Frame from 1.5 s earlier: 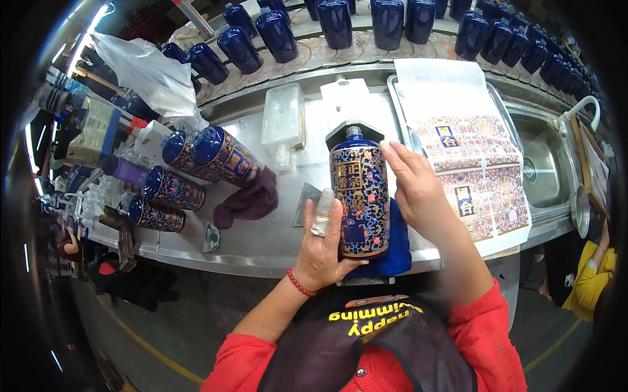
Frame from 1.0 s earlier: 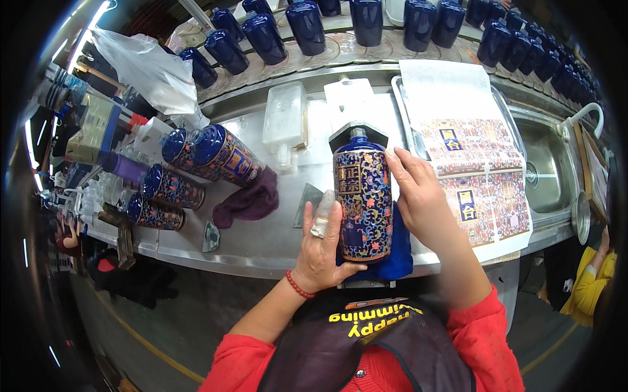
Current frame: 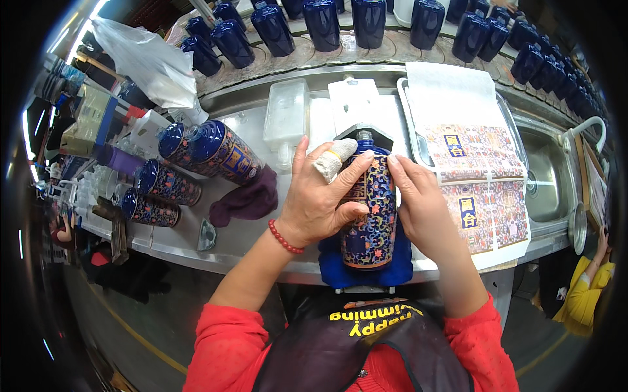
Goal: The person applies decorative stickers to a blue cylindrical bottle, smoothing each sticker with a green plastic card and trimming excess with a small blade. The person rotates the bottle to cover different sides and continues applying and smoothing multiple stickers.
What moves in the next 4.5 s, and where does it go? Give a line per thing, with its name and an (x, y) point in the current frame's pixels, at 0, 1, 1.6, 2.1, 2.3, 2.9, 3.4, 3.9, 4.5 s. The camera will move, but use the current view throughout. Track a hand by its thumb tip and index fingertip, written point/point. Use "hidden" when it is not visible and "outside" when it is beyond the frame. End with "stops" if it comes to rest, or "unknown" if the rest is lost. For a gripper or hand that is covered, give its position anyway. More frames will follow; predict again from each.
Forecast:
right hand: (409, 198)/(390, 160) (391, 273)/(383, 244) (392, 274)/(379, 255) (389, 272)/(374, 254) (390, 270)/(372, 253) (403, 263)/(400, 242) (391, 269)/(381, 251) unknown

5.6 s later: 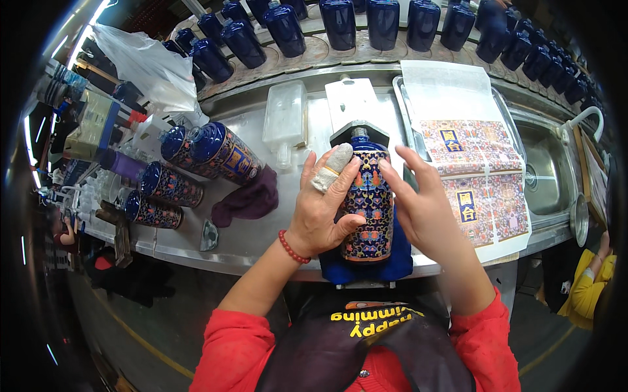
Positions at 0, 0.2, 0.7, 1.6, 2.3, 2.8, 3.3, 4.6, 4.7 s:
green plastic smoothing card: hidden hidden hidden (411, 141) (422, 130) (434, 138) (414, 122) (398, 122) (395, 123)
left hand: (368, 225)/(356, 160) (367, 226)/(356, 162) (368, 226)/(357, 163) (346, 163)/(358, 153) (378, 186)/(354, 134) (349, 165)/(341, 140) (349, 175)/(354, 152) stops
right hand: (402, 201)/(384, 167) (399, 184)/(373, 154) (399, 181)/(374, 153) (411, 138)/(408, 120) (413, 127)/(408, 113) (425, 131)/(421, 116) (402, 114)/(396, 100) (385, 128)/(374, 111) (383, 126)/(371, 107)

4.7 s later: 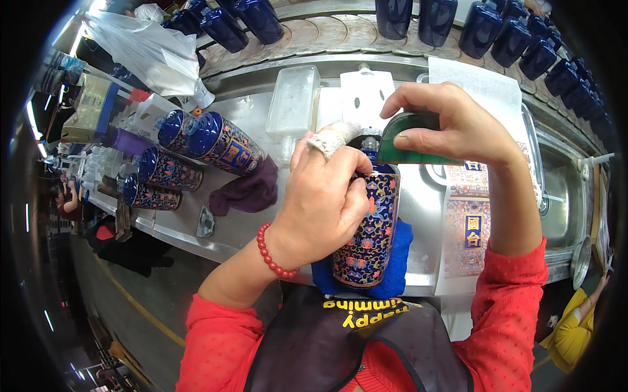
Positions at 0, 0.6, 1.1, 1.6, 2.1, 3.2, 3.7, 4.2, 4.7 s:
green plastic smoothing card: (414, 140) (392, 139) (393, 137) (394, 139) (399, 137) hidden hidden hidden hidden
left hand: (356, 189)/(362, 170) (348, 180)/(351, 164) (347, 179)/(351, 166) (346, 179)/(349, 166) (357, 187)/(355, 169) (375, 183)/(355, 158) (372, 175)/(357, 155) (363, 169)/(355, 154) (341, 179)/(345, 167)
right hand: (399, 142)/(389, 116) (384, 148)/(369, 130) (376, 152)/(367, 133) (375, 150)/(368, 132) (385, 147)/(374, 127) (405, 217)/(386, 180) (407, 212)/(391, 173) (404, 214)/(386, 172) (401, 208)/(377, 173)

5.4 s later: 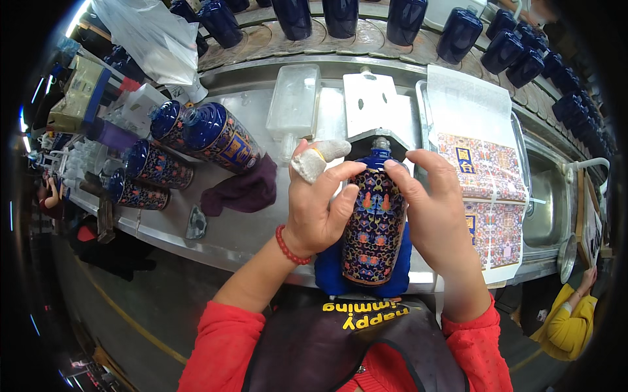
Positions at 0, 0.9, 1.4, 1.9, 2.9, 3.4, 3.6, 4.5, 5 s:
left hand: (355, 190)/(361, 167) (381, 225)/(376, 169) (387, 237)/(374, 166) (383, 241)/(366, 167) (372, 254)/(365, 183) (374, 257)/(373, 195) (375, 258)/(375, 196) unknown

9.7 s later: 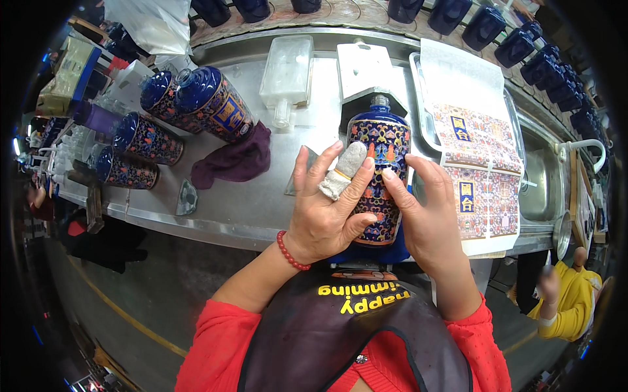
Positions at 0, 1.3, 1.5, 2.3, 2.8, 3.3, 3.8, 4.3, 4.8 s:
green plastic smoothing card: hidden (384, 223) (304, 196) (242, 179) (245, 186) stops
black-handled trimming blade: hidden (528, 233) (528, 233) (530, 238) (434, 225) (426, 222) (427, 168) (422, 110) hidden
left hand: (379, 222)/(369, 164) (382, 243)/(400, 201) (300, 219)/(315, 178) (240, 175)/(231, 182) (358, 250)/(365, 224) (355, 249)/(366, 227) (356, 253)/(359, 223) (367, 206)/(368, 162) (377, 179)/(375, 133)
right hand: (405, 205)/(385, 174) (521, 231)/(533, 217) (524, 227)/(535, 228) (539, 231)/(544, 212) (426, 228)/(433, 202) (417, 220)/(423, 199) (390, 147)/(380, 133) (414, 127)/(415, 116) (414, 157)/(395, 127)

